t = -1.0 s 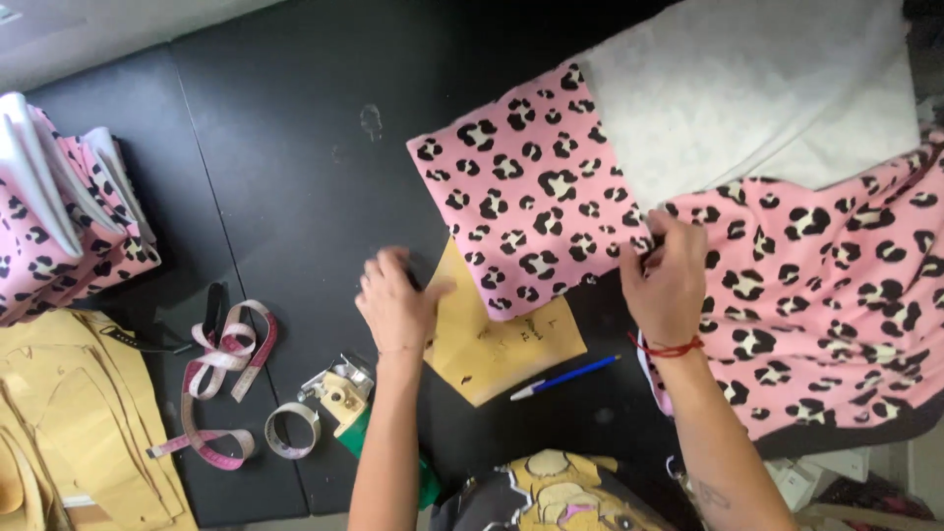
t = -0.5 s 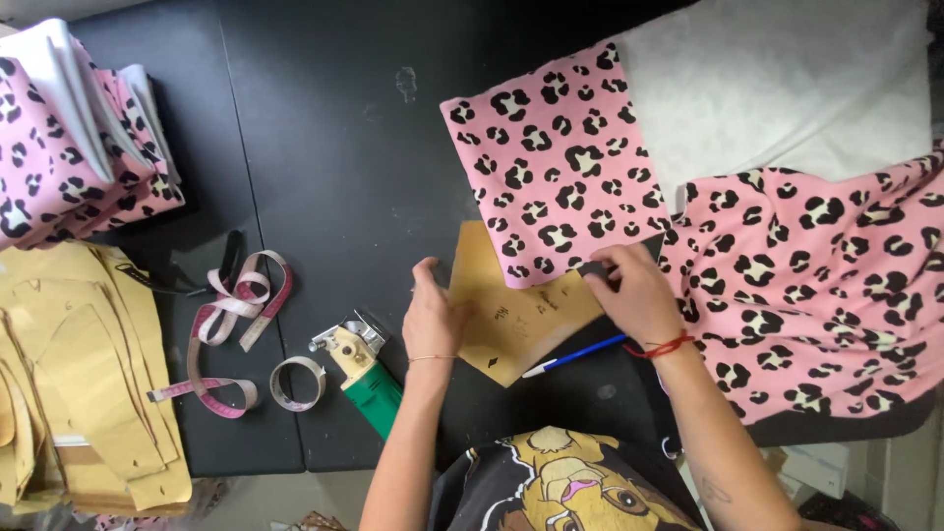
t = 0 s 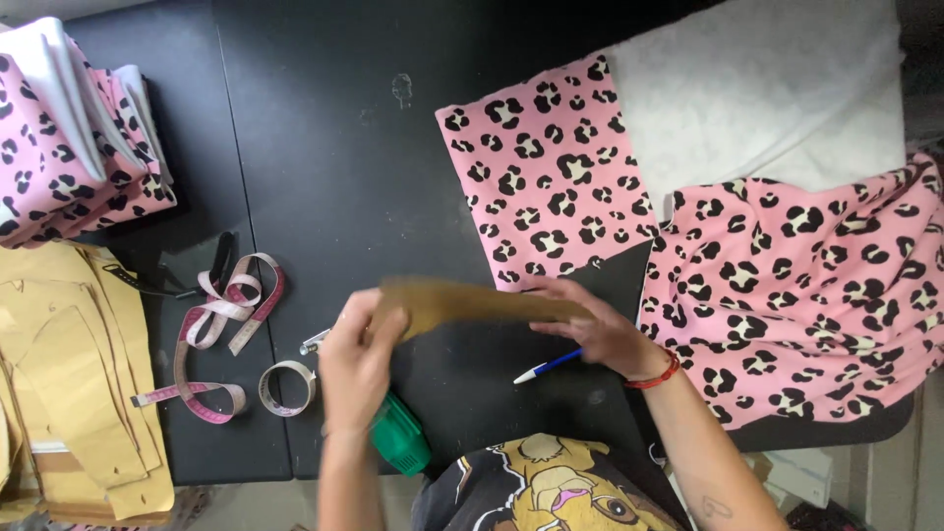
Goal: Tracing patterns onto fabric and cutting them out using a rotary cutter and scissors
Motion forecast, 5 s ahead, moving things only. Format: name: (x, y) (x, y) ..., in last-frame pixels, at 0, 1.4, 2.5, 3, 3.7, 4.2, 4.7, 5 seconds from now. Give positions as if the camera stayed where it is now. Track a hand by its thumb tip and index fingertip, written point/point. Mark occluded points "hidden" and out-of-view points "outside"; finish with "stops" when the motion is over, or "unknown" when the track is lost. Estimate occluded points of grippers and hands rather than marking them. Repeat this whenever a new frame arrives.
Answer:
yellow paper sleeve pattern: (479, 305) (538, 167) (533, 171) (574, 140) (548, 191) (549, 171) (546, 159) (547, 157)
left hand: (405, 310)/(398, 302) (507, 217)/(494, 158) (501, 218)/(501, 233) (484, 225)/(457, 207) (488, 172)/(493, 130) (496, 148)/(492, 116) (584, 224)/(565, 152) (588, 225)/(566, 152)
right hand: (564, 337)/(530, 271) (597, 169)/(605, 140) (597, 177)/(615, 147) (635, 176)/(653, 161) (594, 220)/(630, 188) (601, 211)/(631, 186) (636, 224)/(655, 203) (632, 204)/(632, 206)

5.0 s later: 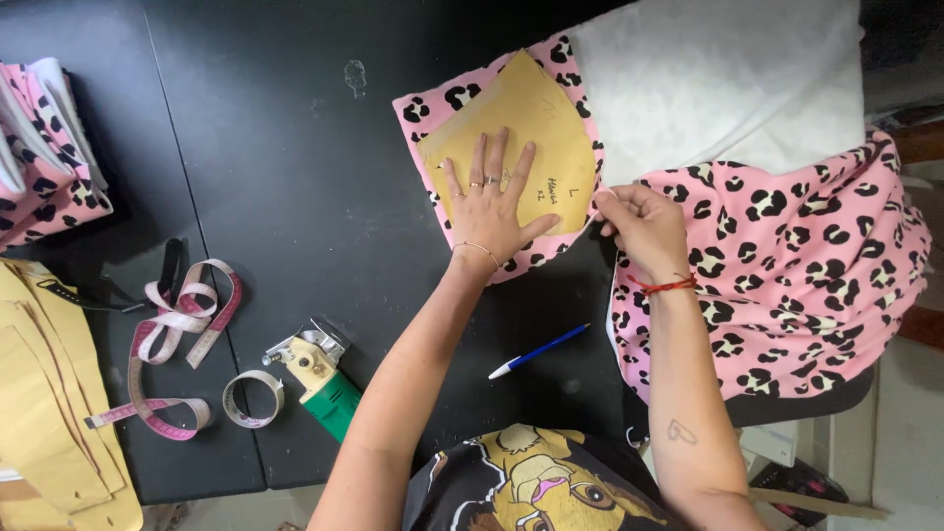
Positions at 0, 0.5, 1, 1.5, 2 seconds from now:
yellow paper sleeve pattern: (515, 150) (511, 161) (501, 260) (323, 457) outside
left hand: (559, 218)/(534, 145) (478, 216)/(457, 172) (433, 308)/(406, 266) (259, 494)/(248, 485) outside
right hand: (602, 196)/(602, 198) (574, 208)/(597, 181) (567, 262)/(578, 235) (377, 425)/(377, 411) (99, 502)/(108, 470)

